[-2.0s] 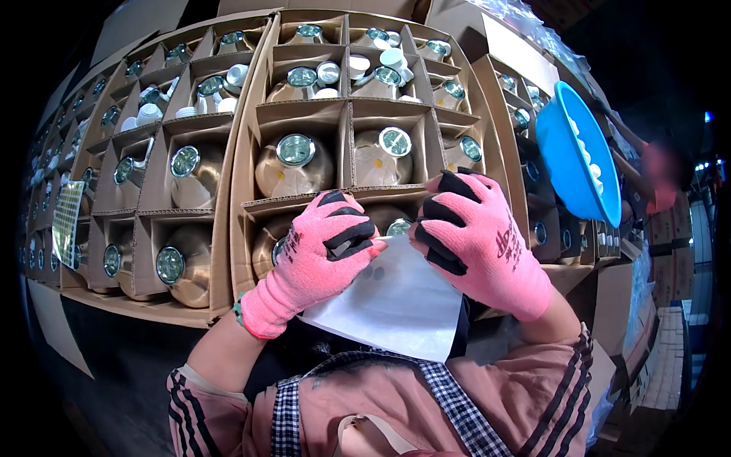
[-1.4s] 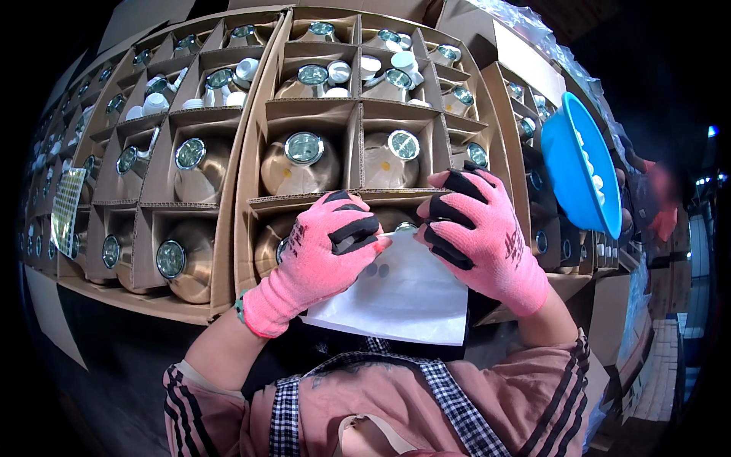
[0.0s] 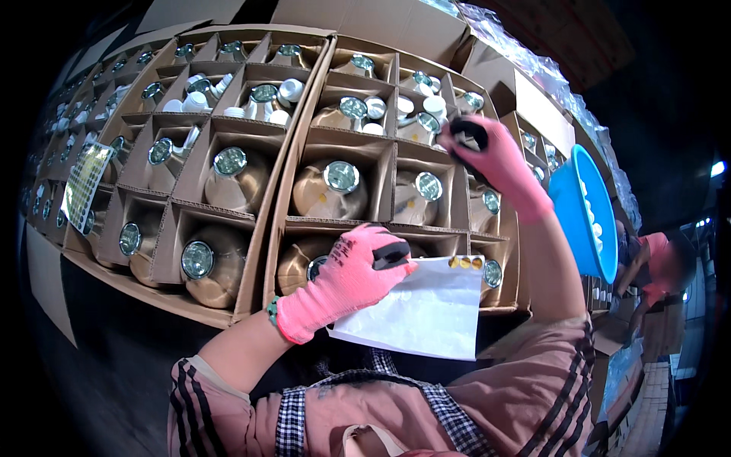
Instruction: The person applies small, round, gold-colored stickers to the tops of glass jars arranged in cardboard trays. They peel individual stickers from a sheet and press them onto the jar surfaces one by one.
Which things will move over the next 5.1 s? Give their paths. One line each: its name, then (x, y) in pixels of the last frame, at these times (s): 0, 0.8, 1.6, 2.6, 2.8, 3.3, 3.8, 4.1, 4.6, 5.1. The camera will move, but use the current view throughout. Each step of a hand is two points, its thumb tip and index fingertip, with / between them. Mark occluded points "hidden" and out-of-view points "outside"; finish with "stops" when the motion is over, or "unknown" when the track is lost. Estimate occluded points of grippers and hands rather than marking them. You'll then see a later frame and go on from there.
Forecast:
white sticker backing sheet: (417, 306) (419, 297) (423, 301) (417, 317) (416, 322) (420, 315) (427, 300) (432, 311) (434, 309) (428, 307)
left hand: (405, 268)/(398, 258) (405, 260)/(393, 253) (402, 263)/(398, 254) (414, 274)/(408, 262) (422, 278)/(414, 266) (420, 271)/(411, 262) (400, 261)/(398, 257) (400, 267)/(403, 264) (394, 267)/(400, 264) (409, 268)/(401, 263)
right hand: (440, 153)/(447, 140) (458, 254)/(460, 246) (460, 257)/(466, 246) (351, 122)/(354, 108) (341, 126)/(339, 112) (362, 91)/(357, 78) (491, 267)/(499, 235) (481, 275)/(491, 264) (489, 270)/(493, 260) (483, 275)/(483, 265)

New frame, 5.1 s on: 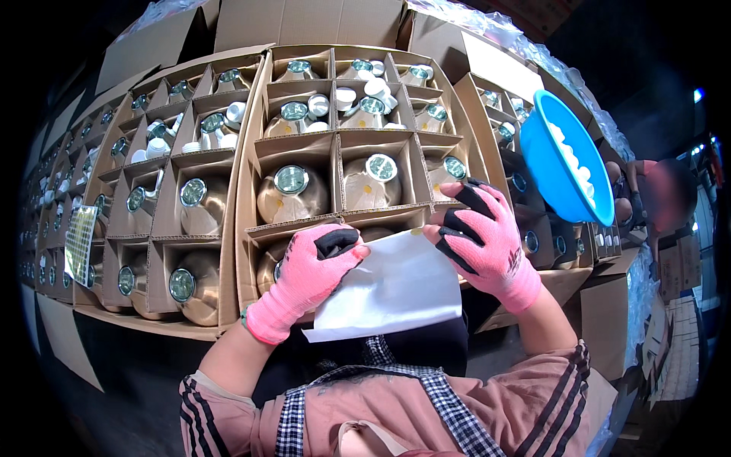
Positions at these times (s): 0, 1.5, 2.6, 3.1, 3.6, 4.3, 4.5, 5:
white sticker backing sheet: (391, 288) (386, 322) (379, 274) (356, 279) (353, 273) (312, 290) (315, 292) (318, 289)
left hand: (365, 252)/(359, 249) (342, 305)/(339, 296) (322, 248)/(315, 238) (312, 248)/(302, 246) (308, 249)/(299, 249) (267, 267)/(266, 264) (271, 266)/(269, 262) (278, 261)/(270, 264)
right hand: (442, 244)/(436, 234) (408, 84)/(410, 79) (399, 219)/(397, 199) (395, 224)/(378, 217) (397, 173)/(388, 156) (354, 72)/(355, 71) (377, 59)/(378, 58) (358, 79)/(353, 73)

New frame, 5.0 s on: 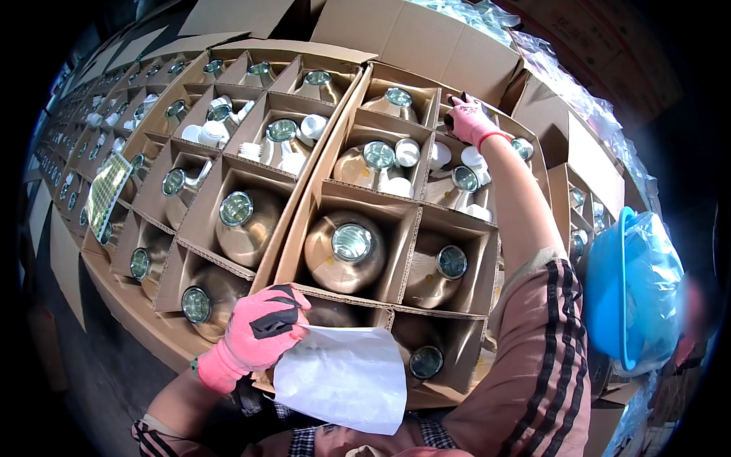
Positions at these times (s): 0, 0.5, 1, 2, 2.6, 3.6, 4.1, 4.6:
white sticker backing sheet: (340, 376) (344, 361) (376, 379) (403, 361) (390, 393) (386, 407) (385, 401) (308, 389)
left hand: (308, 332)/(298, 329) (309, 324)/(306, 319) (318, 382)/(331, 392) (320, 391)/(331, 356) (340, 396)/(344, 383) (377, 415)/(380, 407) (376, 412)/(377, 398) (248, 357)/(257, 344)
right hand: (453, 129)/(450, 121) (462, 113)/(474, 94) (465, 409)/(435, 375) (433, 403)/(464, 374) (423, 400)/(445, 385) (403, 415)/(416, 414) (404, 413)/(414, 408) (484, 154)/(491, 149)

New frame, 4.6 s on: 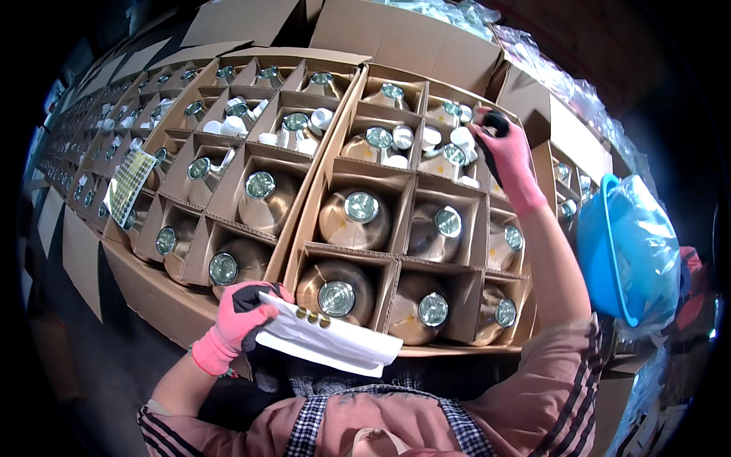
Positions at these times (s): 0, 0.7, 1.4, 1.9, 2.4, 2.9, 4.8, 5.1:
white sticker backing sheet: (329, 337) (335, 327) (336, 323) (330, 312) (329, 292) (152, 245) (123, 242) (120, 249)
left hand: (275, 308)/(283, 297) (302, 317)/(304, 304) (303, 304)/(303, 298) (284, 287)/(286, 277) (277, 274)/(277, 271) (110, 242)/(115, 235) (94, 245)/(101, 241) (94, 242)/(102, 242)
right hand: (469, 132)/(475, 128) (393, 106)/(395, 98) (409, 91)/(421, 67) (444, 374)/(451, 345) (436, 367)/(435, 350) (298, 349)/(305, 314) (246, 328)/(258, 317) (269, 333)/(280, 324)

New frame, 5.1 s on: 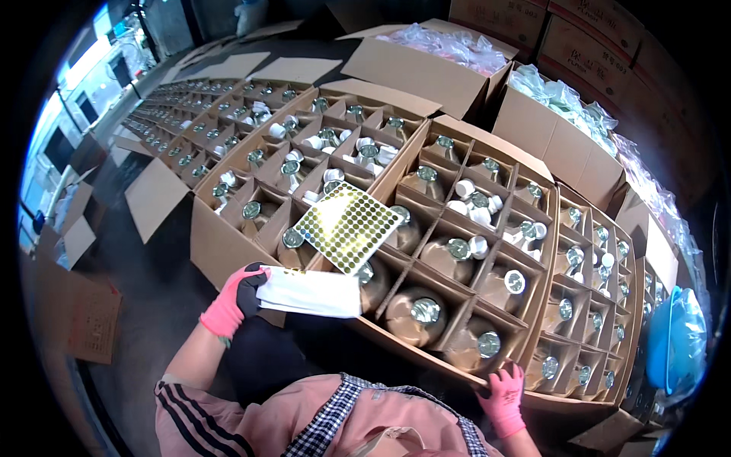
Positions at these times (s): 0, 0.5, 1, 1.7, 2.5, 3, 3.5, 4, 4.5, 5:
white sticker backing sheet: (308, 292) (370, 306) (352, 295) (364, 314) (351, 322) (355, 324) (358, 322) (368, 356) (367, 355) (367, 344)
small round gold sticker: hidden hidden hidden hidden hidden (368, 328) hidden hidden hidden (460, 335)
small round gold sticker: hidden hidden hidden hidden hidden (364, 327) (368, 341) (372, 353) (371, 353) (376, 344)
left hand: (267, 273)/(274, 275) (353, 287)/(362, 281) (332, 270)/(341, 265) (348, 321)/(361, 310) (349, 324)/(350, 318) (353, 327)/(355, 321) (353, 326)/(357, 319) (353, 340)/(356, 334) (352, 339)/(352, 335) (356, 333)/(358, 328)
right hand: (474, 389)/(490, 383) (484, 401)/(500, 388) (482, 406)/(495, 395) (387, 338)/(400, 332) (360, 336)/(372, 321) (362, 341)/(375, 326) (366, 340)/(369, 333) (471, 363)/(475, 360) (481, 354)/(486, 343) (368, 364)/(390, 347)

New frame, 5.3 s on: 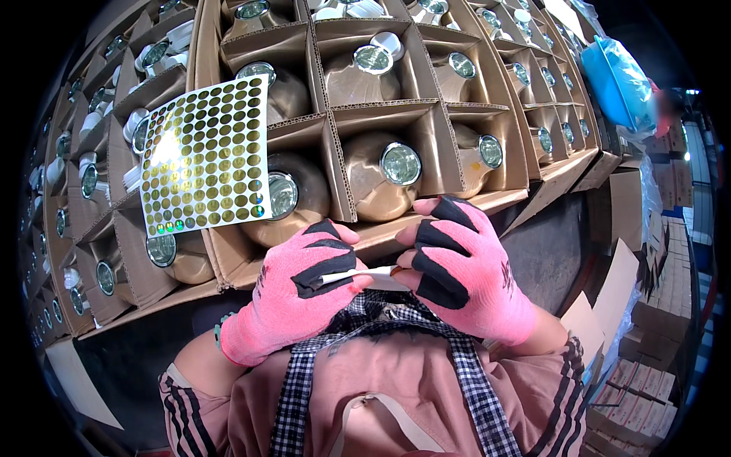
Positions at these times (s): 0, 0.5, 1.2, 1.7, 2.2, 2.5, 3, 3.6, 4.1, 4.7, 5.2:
white sticker backing sheet: (379, 278) (406, 313) (387, 279) (383, 264) (371, 270) (370, 262) (375, 265) (367, 267) (367, 276) (361, 267) (427, 330)
small round gold sticker: (395, 270) (384, 234) (372, 195) (372, 195) (372, 195) (372, 195) (372, 195) (372, 195) (372, 195) (372, 195) hidden
left hand: (365, 282)/(361, 270) (381, 323)/(385, 302) (360, 287)/(361, 276) (363, 283)/(366, 267) (346, 284)/(345, 270) (346, 280)/(346, 270) (348, 282)/(349, 271) (345, 281)/(345, 270) (348, 286)/(348, 272) (345, 277)/(344, 268) (384, 362)/(403, 342)
right hand: (415, 277)/(416, 263) (410, 209)/(409, 201) (433, 276)/(438, 225) (436, 269)/(438, 254) (414, 279)/(421, 255) (414, 275)/(413, 250) (413, 276)/(419, 261) (413, 273)/(417, 259) (414, 274)/(419, 263) (424, 281)/(416, 271) (344, 214)/(337, 203)

